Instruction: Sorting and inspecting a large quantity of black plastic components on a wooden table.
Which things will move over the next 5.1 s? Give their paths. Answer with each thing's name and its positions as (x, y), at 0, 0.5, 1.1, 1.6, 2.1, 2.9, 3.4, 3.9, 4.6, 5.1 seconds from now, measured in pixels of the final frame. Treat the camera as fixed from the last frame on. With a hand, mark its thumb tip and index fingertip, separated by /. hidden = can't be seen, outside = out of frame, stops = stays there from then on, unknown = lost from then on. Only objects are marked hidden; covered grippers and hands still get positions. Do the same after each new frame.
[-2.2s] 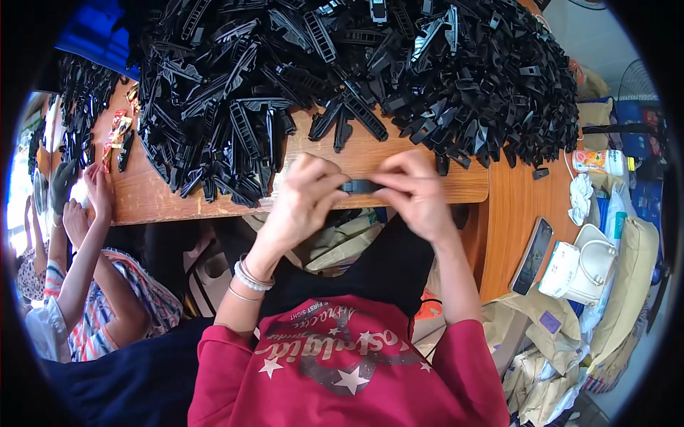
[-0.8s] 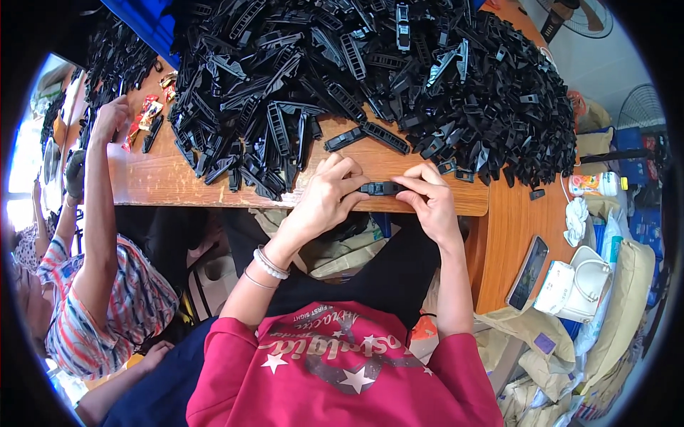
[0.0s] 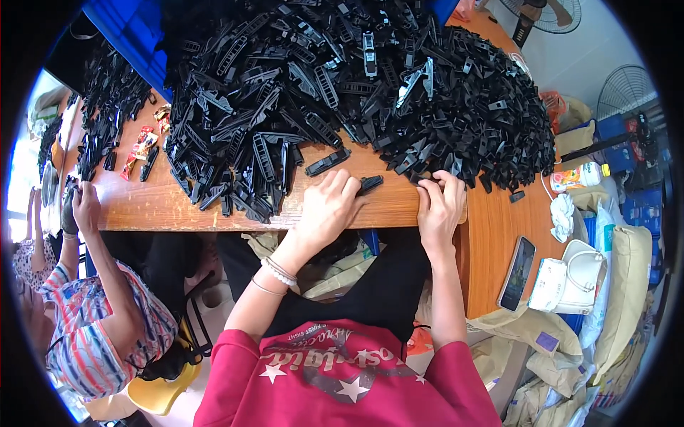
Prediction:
long black plastic ladder piece: (364, 187) (351, 208) (347, 208) hidden hidden hidden hidden hidden hidden hidden
small black plastic clip: (426, 179) (400, 198) (362, 208) hidden hidden hidden hidden hidden hidden hidden
long black plastic ladder piece: (327, 162) (327, 162) (327, 162) (347, 170) (353, 202) (355, 201) (348, 256) hidden hidden hidden
small black plastic clip: hidden hidden hidden (451, 194) (408, 196) (380, 200) (365, 241) hidden hidden hidden
long black plastic ladder piece: hidden hidden hidden hidden hidden hidden hidden (220, 193) (337, 195) (354, 205)
small black plastic clip: hidden hidden hidden hidden hidden hidden hidden (449, 194) (401, 185) (398, 196)
left hand: (361, 201)/(356, 191) (343, 217)/(343, 204) (348, 221)/(348, 203) (353, 193)/(350, 181) (350, 207)/(347, 192) (355, 207)/(351, 197) (345, 244)/(330, 218) (209, 207)/(205, 194) (330, 214)/(321, 203) (346, 211)/(350, 192)
right hand: (422, 189)/(424, 181) (398, 207)/(402, 193) (368, 220)/(367, 205) (443, 193)/(450, 186) (404, 199)/(408, 187) (372, 203)/(372, 191) (364, 247)/(359, 233) (449, 198)/(456, 190) (410, 187)/(411, 175) (404, 194)/(394, 187)

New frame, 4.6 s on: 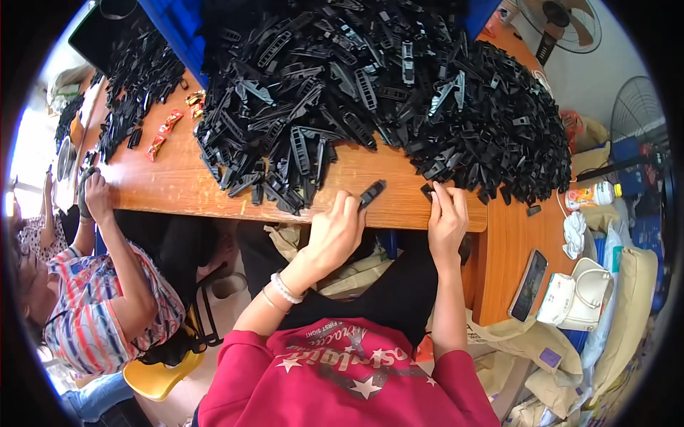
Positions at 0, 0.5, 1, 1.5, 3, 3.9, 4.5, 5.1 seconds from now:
long black plastic ladder piece: (369, 195) (384, 207) (383, 209) hidden hidden hidden hidden hidden
small black plastic clip: (429, 192) (426, 202) (401, 216) hidden hidden hidden hidden hidden
long black plastic ladder piece: (358, 129) (358, 129) (358, 129) (358, 129) (388, 214) hidden hidden hidden
small black plastic clip: hidden hidden hidden hidden hidden (418, 190) (386, 211) hidden
long black plastic ladder piece: hidden hidden hidden hidden hidden (362, 151) (362, 151) (405, 189)
left hand: (360, 213)/(353, 201) (376, 211)/(382, 194) (367, 212)/(374, 199) (378, 195)/(383, 175) (376, 223)/(382, 210) (372, 214)/(374, 200) (367, 218)/(370, 204) (388, 201)/(390, 186)
right hand: (437, 195)/(439, 184) (432, 200)/(422, 193) (401, 229)/(405, 209) (396, 246)/(396, 235) (404, 228)/(404, 210) (422, 189)/(413, 183) (390, 222)/(390, 204) (441, 191)/(448, 186)

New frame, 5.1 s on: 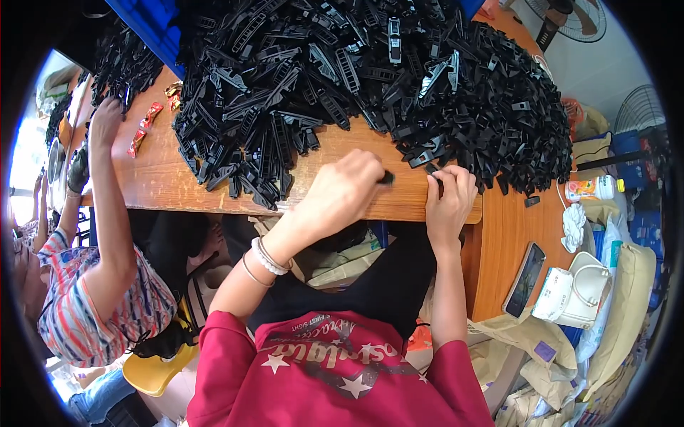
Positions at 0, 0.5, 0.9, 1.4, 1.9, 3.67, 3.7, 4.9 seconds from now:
long black plastic ladder piece: (383, 177) (364, 190) (362, 193) hidden hidden hidden hidden hidden
small black plastic clip: (435, 173) (399, 192) (380, 197) hidden hidden hidden hidden hidden
long black plastic ladder piece: hidden hidden hidden (279, 139) (368, 180) hidden hidden hidden
small black plastic clip: hidden hidden hidden hidden hidden (422, 178) (425, 176) (389, 183)
left hand: (370, 188)/(372, 172) (358, 198)/(359, 182) (360, 205)/(364, 189) (270, 154)/(288, 133) (360, 194)/(357, 184) (329, 154)/(333, 144) (328, 151)/(333, 138) (347, 191)/(351, 178)
right hand: (429, 176)/(437, 171) (397, 201)/(402, 186) (385, 207)/(385, 191) (423, 167)/(423, 154) (403, 160)/(415, 147) (426, 177)/(419, 158) (425, 178)/(420, 159) (391, 193)/(387, 173)

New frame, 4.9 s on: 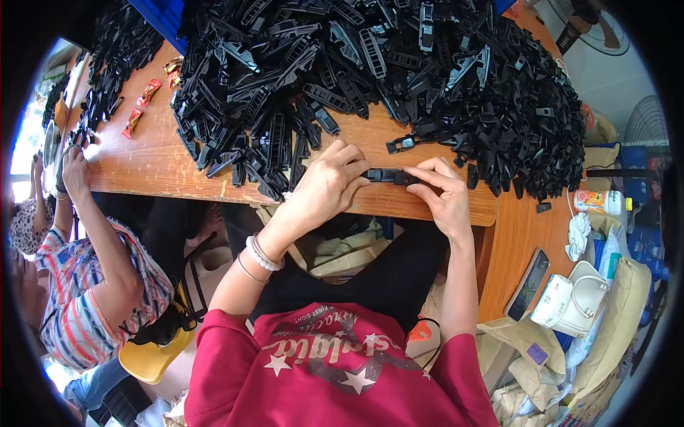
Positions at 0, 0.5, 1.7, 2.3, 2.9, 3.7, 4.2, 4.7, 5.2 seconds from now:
long black plastic ladder piece: (379, 175) (379, 183) (384, 192) hidden hidden hidden hidden hidden hidden
small black plastic clip: (406, 177) (403, 184) (398, 195) hidden hidden hidden hidden hidden hidden
small black plastic clip: (401, 144) (401, 144) (401, 144) (397, 146) (399, 190) hidden hidden hidden hidden
long black plastic ladder piece: hidden hidden hidden hidden hidden (323, 156) (381, 193) (379, 194) hidden
small black plastic clip: hidden hidden hidden hidden hidden (464, 173) (415, 184) (396, 197) hidden
left hand: (362, 183)/(368, 170) (366, 188)/(372, 174) (375, 200)/(384, 187) (360, 158)/(365, 146) (359, 183)/(367, 169) (323, 182)/(323, 169) (365, 198)/(371, 183) (367, 199)/(376, 186) (347, 148)/(349, 140)
right hand: (408, 188)/(406, 167) (403, 195)/(404, 177) (400, 206)/(403, 189) (405, 153)/(405, 143) (401, 199)/(405, 182) (454, 174)/(465, 168) (419, 192)/(415, 172) (395, 208)/(398, 189) (424, 179)/(428, 171)

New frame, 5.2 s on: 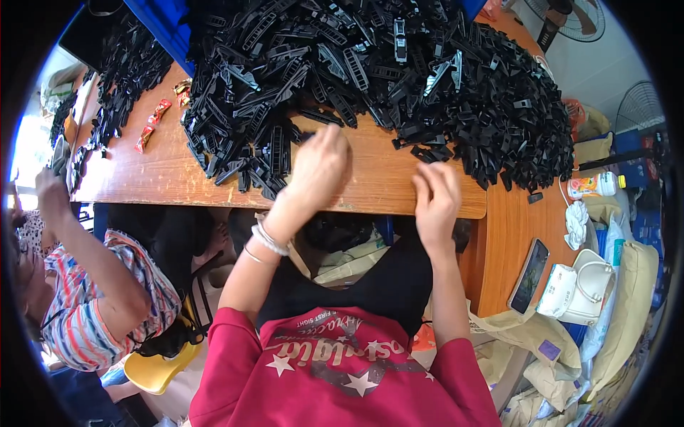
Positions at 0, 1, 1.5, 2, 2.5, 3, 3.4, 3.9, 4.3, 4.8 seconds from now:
long black plastic ladder piece: (308, 136) (382, 187) (361, 201) hidden hidden hidden hidden hidden hidden hidden
small black plastic clip: (424, 156) (403, 187) (378, 201) hidden hidden hidden hidden hidden hidden hidden
long black plastic ladder piece: hidden hidden hidden (239, 166) (342, 183) (368, 198) (366, 200) hidden hidden hidden
small black plastic clip: hidden hidden hidden (435, 153) (413, 167) (409, 185) (379, 202) hidden hidden hidden
long black plastic ladder piece: hidden hidden hidden (319, 119) (319, 119) (319, 119) (319, 119) (317, 121) (353, 178) (363, 190)
small black plastic clip: hidden hidden hidden hidden hidden hidden hidden hidden (428, 145) (388, 192)
left hand: (341, 158)/(341, 151) (371, 197)/(368, 183) (366, 209)/(358, 191) (229, 178)/(230, 167) (341, 202)/(346, 188) (355, 204)/(359, 190) (358, 205)/(361, 192) (335, 145)/(335, 131) (362, 204)/(352, 184) (348, 195)/(351, 182)
right hand: (413, 182)/(415, 173) (405, 194)/(404, 179) (388, 210)/(386, 197) (434, 174)/(435, 167) (413, 165)/(418, 160) (406, 194)/(410, 181) (387, 215)/(387, 196) (425, 161)/(425, 150) (420, 151)/(425, 143) (391, 198)/(390, 182)

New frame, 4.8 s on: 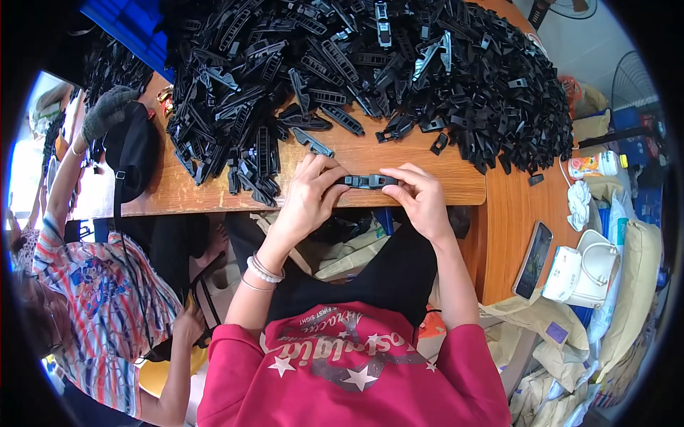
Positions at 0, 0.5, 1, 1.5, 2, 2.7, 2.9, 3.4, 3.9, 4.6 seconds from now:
small black plastic clip: (383, 181) (367, 189) hidden hidden hidden hidden hidden hidden hidden hidden
long black plastic ladder piece: (312, 142) (312, 142) (316, 143) (326, 164) (342, 179) hidden hidden hidden hidden hidden
small black plastic clip: (389, 135) (389, 135) (384, 135) (404, 151) (367, 181) hidden hidden hidden hidden hidden
long black plastic ladder piece: hidden hidden hidden hidden hidden hidden (334, 160) (336, 167) (358, 184) hidden
small black plastic clip: hidden hidden hidden hidden hidden hidden hidden (407, 140) (380, 185) hidden
long black plastic ladder piece: hidden hidden hidden hidden hidden hidden hidden hidden (304, 123) (342, 160)
left hand: (341, 188)/(343, 174) (347, 191)/(351, 178) (334, 172)/(343, 150) (336, 177)/(336, 152) (331, 184)/(332, 171) (319, 138)/(316, 130) (325, 167)/(326, 156) (317, 168)/(318, 157) (343, 190)/(345, 177) (357, 178)/(354, 171)
right hand: (386, 188)/(383, 171) (373, 197)/(375, 179) (395, 152)/(389, 135) (405, 158)/(405, 148) (371, 190)/(369, 171) (437, 184)/(441, 175) (401, 139)/(427, 139) (399, 142)/(410, 135) (385, 196)/(385, 178) (458, 154)/(472, 146)

